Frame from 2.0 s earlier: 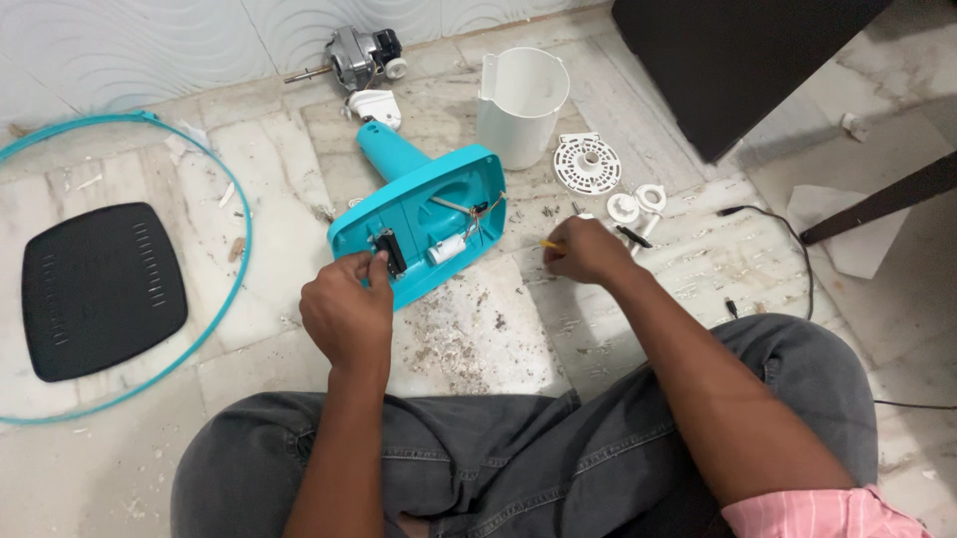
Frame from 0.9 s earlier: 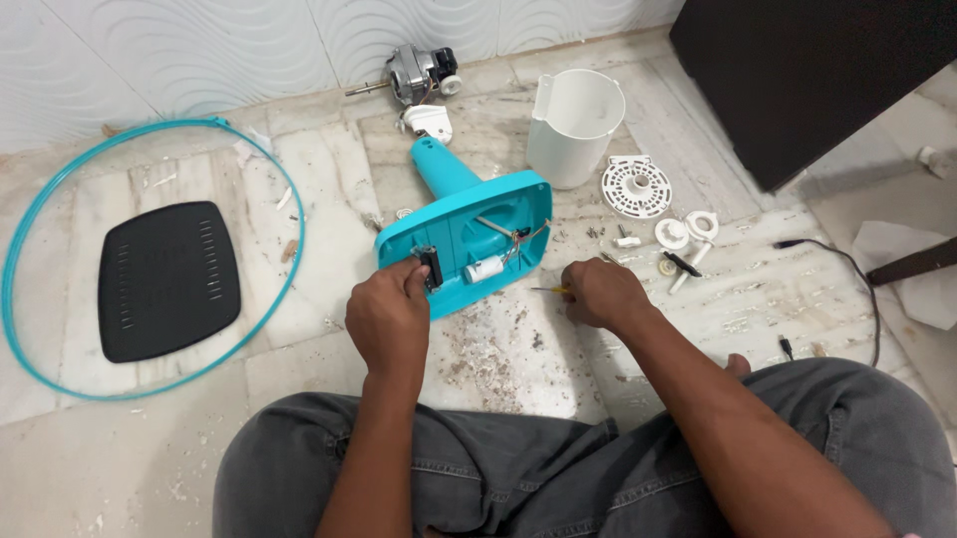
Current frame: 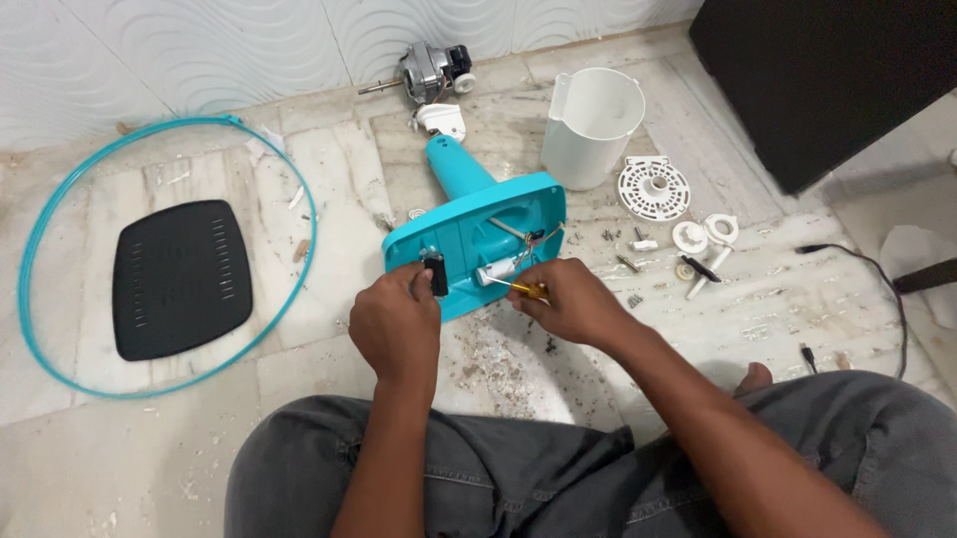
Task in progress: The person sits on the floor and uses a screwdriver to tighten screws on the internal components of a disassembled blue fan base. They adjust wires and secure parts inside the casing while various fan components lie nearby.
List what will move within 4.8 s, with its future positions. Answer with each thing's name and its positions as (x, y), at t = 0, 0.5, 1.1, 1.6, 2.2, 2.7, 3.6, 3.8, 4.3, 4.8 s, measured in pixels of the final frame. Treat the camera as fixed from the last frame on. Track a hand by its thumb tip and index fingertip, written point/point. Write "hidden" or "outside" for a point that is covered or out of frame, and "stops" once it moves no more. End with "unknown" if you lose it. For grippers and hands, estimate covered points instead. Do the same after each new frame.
blue fan base: (476, 239) (472, 236) (474, 226) (473, 229) (473, 226) (472, 219) (475, 224) (475, 225) (478, 235) (476, 239)
yellow-handled screwdriver: (525, 288) (489, 269) (472, 269) (473, 270) (487, 258) (477, 258) (480, 256) (481, 254) (479, 254) (485, 303)
left hand: (427, 274)/(419, 271) (426, 271)/(418, 275) (426, 254)/(406, 226) (430, 257)/(406, 229) (434, 258)/(407, 231) (430, 258)/(406, 231) (434, 259)/(407, 233) stops
right hand: (516, 307)/(516, 297) (452, 276)/(456, 257) (440, 276)/(443, 257) (439, 277)/(444, 258) (452, 257)/(454, 247) (441, 264)/(442, 256) (438, 263)/(445, 262) (440, 266)/(447, 263) (471, 269)/(472, 244) (486, 317)/(492, 301)

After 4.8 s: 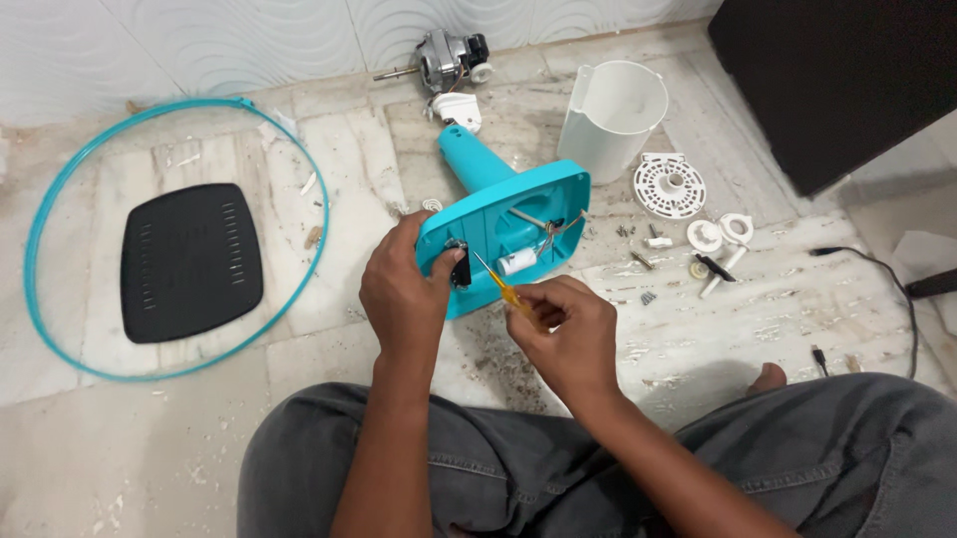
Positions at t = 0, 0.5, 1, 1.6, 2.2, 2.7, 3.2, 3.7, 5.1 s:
left hand: (460, 254)/(428, 219) (459, 254)/(431, 218) (461, 254)/(433, 222) (463, 252)/(434, 220) (462, 249)/(436, 220) (463, 256)/(438, 224) (462, 254)/(438, 224) (464, 257)/(437, 226) (469, 260)/(448, 203)
right hand: (509, 308)/(515, 292) (502, 301)/(506, 288) (503, 301)/(506, 289) (512, 288)/(516, 266) (501, 293)/(506, 274) (500, 298)/(510, 282) (499, 300)/(511, 278) (501, 293)/(506, 284) (497, 292)/(501, 277)

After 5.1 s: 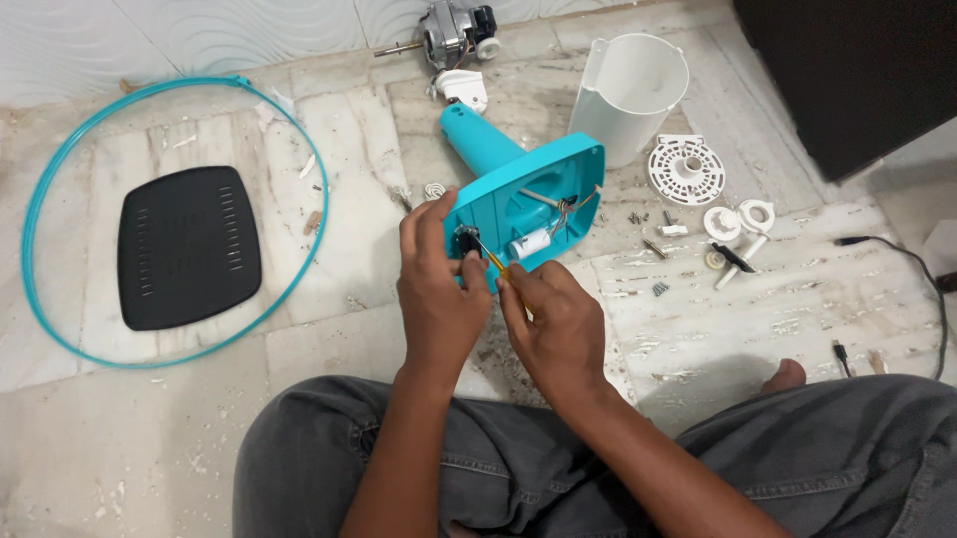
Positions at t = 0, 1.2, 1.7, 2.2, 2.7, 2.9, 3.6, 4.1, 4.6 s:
left hand: (473, 251)/(450, 189) (485, 250)/(450, 194) (469, 248)/(448, 190) (494, 248)/(448, 187) (498, 245)/(451, 188) (491, 245)/(451, 190) (446, 234)/(453, 186) stops
right hand: (502, 284)/(507, 269) (515, 274)/(521, 283) (506, 276)/(519, 288) (509, 295)/(523, 258) (513, 286)/(518, 278) (523, 273)/(524, 274) (521, 269)/(529, 279) (510, 276)/(522, 284) (518, 273)/(520, 285)

